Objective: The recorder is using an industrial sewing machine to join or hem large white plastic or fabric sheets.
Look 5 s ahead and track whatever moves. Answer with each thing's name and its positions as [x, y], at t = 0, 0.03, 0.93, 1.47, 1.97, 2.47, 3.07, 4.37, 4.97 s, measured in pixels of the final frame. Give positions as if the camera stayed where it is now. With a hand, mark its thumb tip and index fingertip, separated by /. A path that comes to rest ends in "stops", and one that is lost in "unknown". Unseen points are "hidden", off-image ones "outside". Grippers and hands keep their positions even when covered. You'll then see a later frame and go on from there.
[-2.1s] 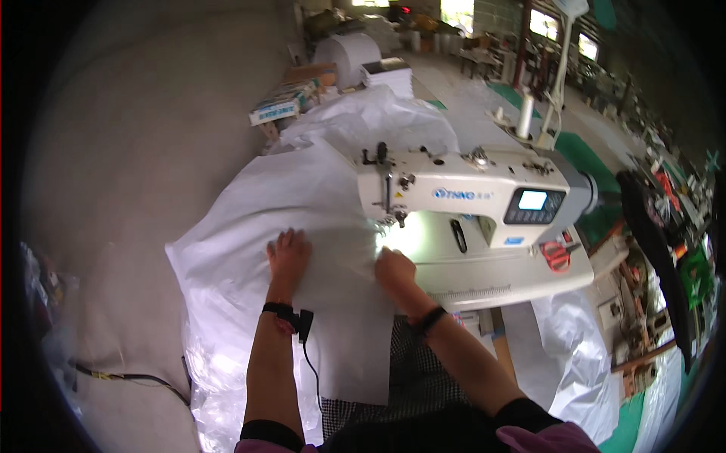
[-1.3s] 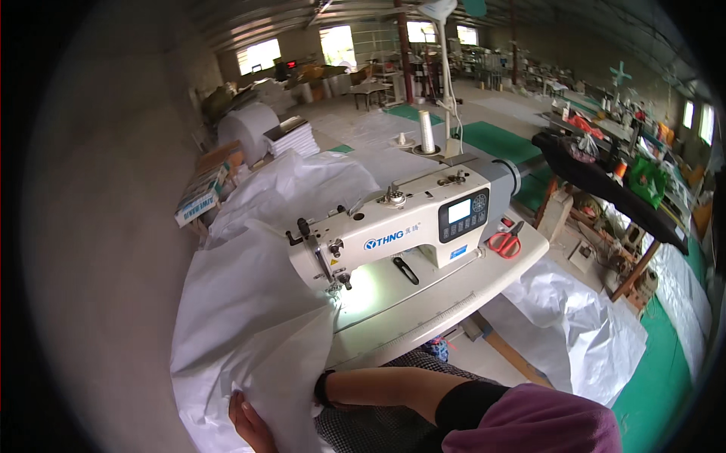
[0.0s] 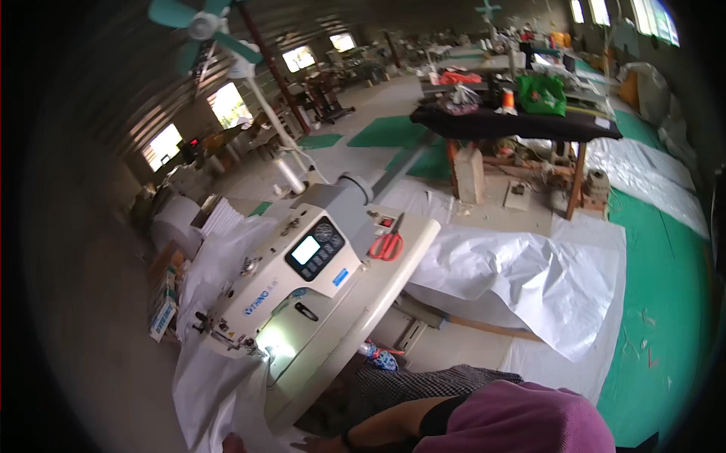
large white woven plastic bag: [221, 402] [221, 396] [227, 403] [259, 441] [261, 447] [259, 442] [254, 443] [269, 452] outside
left hand: [245, 447]/[237, 442] [244, 444]/[236, 440] [252, 435]/[248, 426] outside outside [329, 444]/[308, 439] outside outside outside
right hand: outside outside outside outside [342, 445]/[346, 449] [360, 439]/[362, 445] [338, 441]/[345, 441] outside outside

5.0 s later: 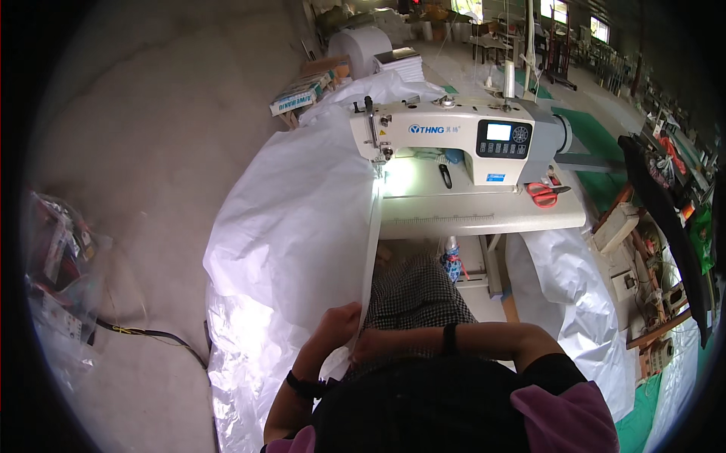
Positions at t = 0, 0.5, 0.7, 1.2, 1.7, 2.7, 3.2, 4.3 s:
large white woven plastic bag: [293, 249] [297, 254] [297, 253] [297, 257] [295, 255] [302, 238] [300, 231] [300, 214]
left hand: [361, 316]/[360, 316] [385, 321]/[366, 317] [363, 320]/[354, 324] [355, 324]/[352, 321] [350, 324]/[356, 319] [368, 334]/[361, 337] [373, 328]/[366, 333] [368, 264]/[364, 257]
right hand: [352, 361]/[354, 363] [372, 372]/[373, 375] [382, 339]/[382, 338] [349, 344]/[357, 347] [351, 347]/[356, 350] [388, 299]/[385, 296] [377, 212]/[381, 202] [381, 241]/[390, 218]

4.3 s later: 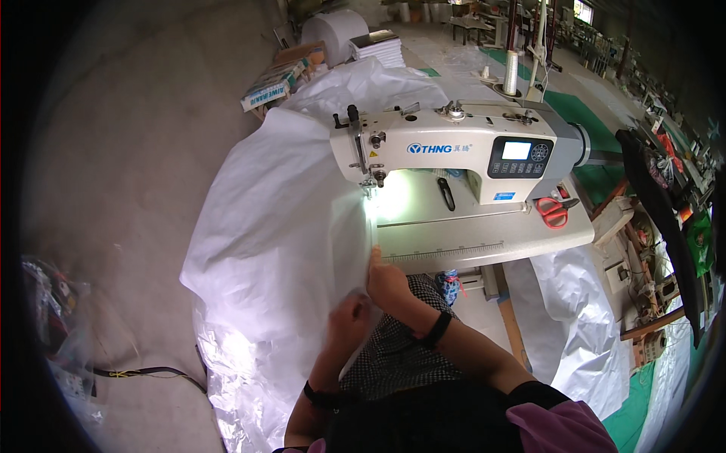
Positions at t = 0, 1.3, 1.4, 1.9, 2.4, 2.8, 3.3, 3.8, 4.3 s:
large white woven plastic bag: [279, 251] [277, 242] [276, 241] [277, 243] [263, 266] [276, 285] [275, 276] [273, 252] [270, 243]
left hand: [364, 305]/[358, 295] [291, 223]/[282, 206] [290, 223]/[281, 206] [264, 213]/[264, 199] [218, 267]/[215, 259] [403, 360]/[400, 360] [299, 246]/[284, 232] [278, 243]/[267, 226] [256, 221]/[259, 209]
right hand: [375, 275]/[383, 245] [375, 228]/[375, 222] [375, 227]/[375, 220] [375, 225]/[376, 216] [372, 237]/[375, 231] [372, 321]/[368, 324] [331, 336]/[336, 349] [324, 310]/[314, 299] [279, 294]/[273, 280]

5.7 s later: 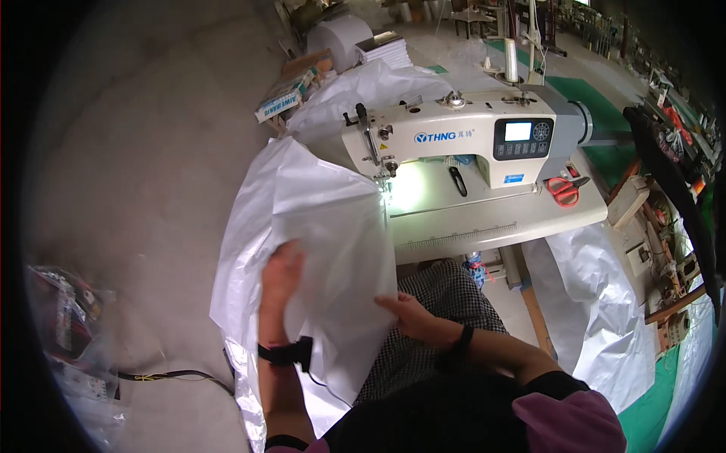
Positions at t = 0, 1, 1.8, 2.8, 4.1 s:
left hand: [302, 258]/[295, 246] [398, 330]/[393, 327] [320, 306]/[324, 296] [389, 303]/[391, 299] [410, 304]/[404, 303]
right hand: [376, 303]/[368, 304] [395, 309]/[388, 316] [397, 326]/[394, 333] [405, 347]/[406, 342] [390, 213]/[392, 210]

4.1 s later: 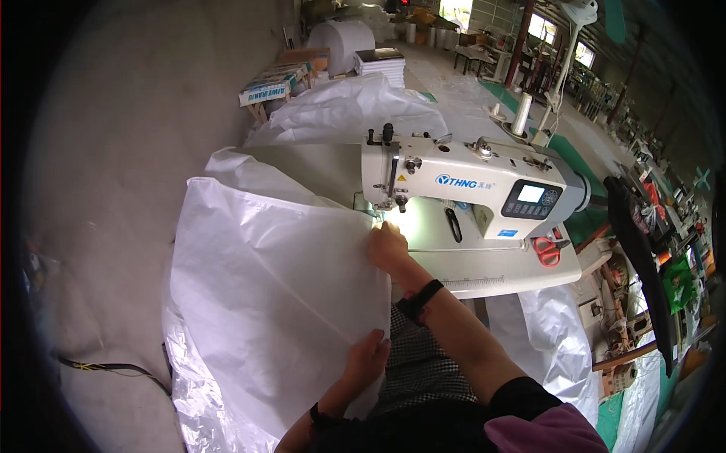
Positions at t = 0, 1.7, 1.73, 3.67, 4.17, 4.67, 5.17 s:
large white woven plastic bag: [272, 297] [273, 310] [271, 307] [275, 239] [261, 225] [259, 234] [263, 275]
left hand: [389, 343]/[382, 341] [384, 342]/[376, 344] [382, 341]/[374, 343] [264, 272]/[261, 264] [245, 258]/[237, 246] [237, 247]/[235, 239] [254, 264]/[248, 252]
right hand: [376, 242]/[377, 239] [376, 286]/[381, 265] [375, 285]/[381, 264] [304, 275]/[299, 270] [261, 239]/[259, 235] [271, 304]/[264, 300] [273, 329]/[262, 327]

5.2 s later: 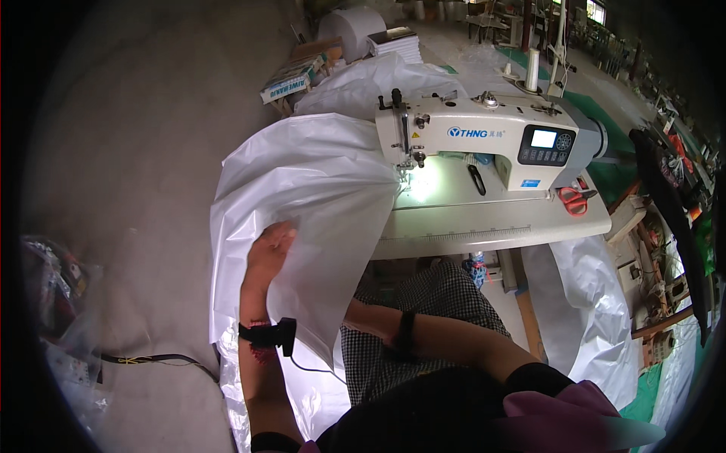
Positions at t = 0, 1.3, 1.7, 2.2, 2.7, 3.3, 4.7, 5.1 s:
large white woven plastic bag: [301, 243] [308, 239] [310, 244] [316, 252] [327, 258] [325, 271] [321, 267] [321, 274]
left hand: [290, 232]/[285, 224] [300, 225]/[292, 215] [299, 228]/[291, 216] [341, 301]/[340, 278] [287, 253]/[290, 246] [309, 294]/[307, 293] [359, 345]/[353, 344] [374, 350]/[366, 350]
right hand: [312, 295]/[302, 294] [353, 332]/[346, 310] [363, 388]/[357, 388] [391, 333]/[391, 340] [379, 219]/[377, 224] [330, 300]/[332, 301] [349, 366]/[350, 374] [370, 396]/[368, 395]

